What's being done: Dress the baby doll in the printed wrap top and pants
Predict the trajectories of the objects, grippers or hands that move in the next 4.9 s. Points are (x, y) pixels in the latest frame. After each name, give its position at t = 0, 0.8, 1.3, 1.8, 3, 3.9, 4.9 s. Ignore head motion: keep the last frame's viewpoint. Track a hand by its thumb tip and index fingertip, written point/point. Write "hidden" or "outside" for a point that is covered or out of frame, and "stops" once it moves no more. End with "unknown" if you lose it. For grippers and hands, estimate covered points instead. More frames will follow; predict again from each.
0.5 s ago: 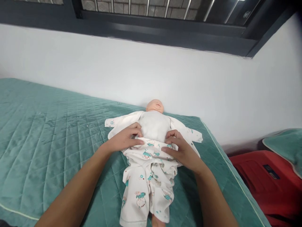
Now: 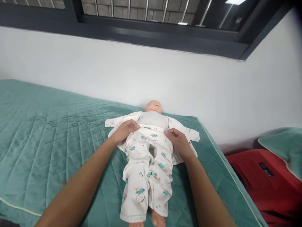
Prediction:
left hand: (140, 126)/(135, 128) (138, 127)/(137, 131) (139, 127)/(137, 128) (138, 127)/(136, 131) (137, 133)/(135, 133) (137, 134)/(136, 133) unknown
right hand: (166, 132)/(168, 137) (167, 140)/(167, 138) (169, 140)/(166, 130) (169, 139)/(167, 129) (168, 142)/(167, 138) (168, 142)/(166, 137) (168, 142)/(167, 135)

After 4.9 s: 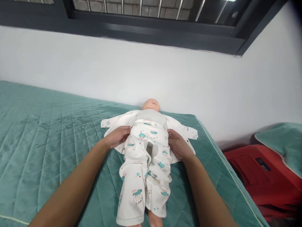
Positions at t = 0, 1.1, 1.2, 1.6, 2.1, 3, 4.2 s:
right hand: (166, 141)/(165, 134) (164, 135)/(160, 131) (164, 136)/(160, 131) (164, 135)/(160, 134) (166, 136)/(163, 133) (164, 134)/(164, 132) (157, 130)/(162, 135)

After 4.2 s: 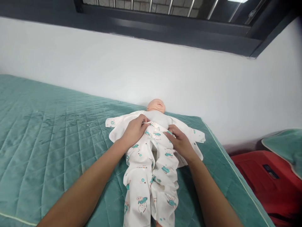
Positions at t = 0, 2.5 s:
printed baby pants: (151, 168) (151, 156)
left hand: (149, 123)/(147, 124) (143, 121)/(148, 115)
right hand: (166, 132)/(170, 137) (166, 131)/(165, 120)

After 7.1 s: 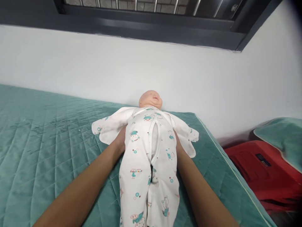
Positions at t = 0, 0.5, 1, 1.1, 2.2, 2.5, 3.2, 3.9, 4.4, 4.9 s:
printed baby pants: (149, 164) (150, 163) (151, 162) (150, 162) (149, 156) (149, 157) (150, 158) (148, 160) (147, 157) (149, 151)
printed wrap top: (118, 121) (118, 122) (119, 123) (118, 122) (114, 129) (114, 129) (114, 129) (114, 129) (114, 129) (118, 130)

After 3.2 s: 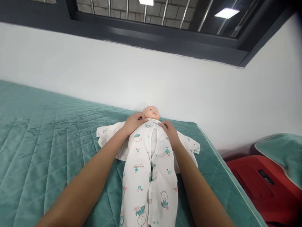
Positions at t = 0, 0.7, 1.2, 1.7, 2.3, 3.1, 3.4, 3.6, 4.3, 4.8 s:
printed baby pants: (150, 168) (147, 171) (147, 168) (151, 162) (154, 185) stops
printed wrap top: (116, 132) (116, 132) (116, 132) (119, 136) (120, 142) (120, 142) (120, 142) (120, 142) (120, 142) (122, 139)
left hand: (147, 118)/(143, 121) (134, 129)/(139, 123) (130, 181)/(137, 169) unknown
right hand: (159, 122)/(161, 127) (166, 135)/(162, 127) (163, 193)/(156, 173) (160, 179)/(154, 167) (172, 198)/(160, 191) (178, 194)/(181, 176) (177, 194)/(181, 177) (177, 193)/(181, 176) (193, 165)/(195, 159) (189, 148)/(187, 149)

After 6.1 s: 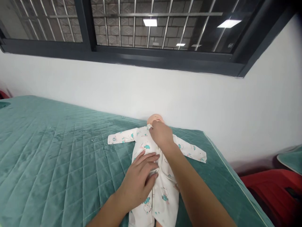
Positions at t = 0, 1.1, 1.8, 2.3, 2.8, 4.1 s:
printed wrap top: (150, 145) (155, 151) (155, 153) stops
left hand: (153, 174)/(159, 170) (154, 127)/(155, 129) (154, 128)/(155, 128) (154, 128)/(155, 129) (156, 129)/(156, 124) (153, 128)/(159, 127)
right hand: (153, 128)/(153, 127) (163, 127)/(160, 129) (156, 128)/(156, 128) (154, 131)/(157, 128) (155, 132)/(156, 128) (161, 130)/(157, 129)

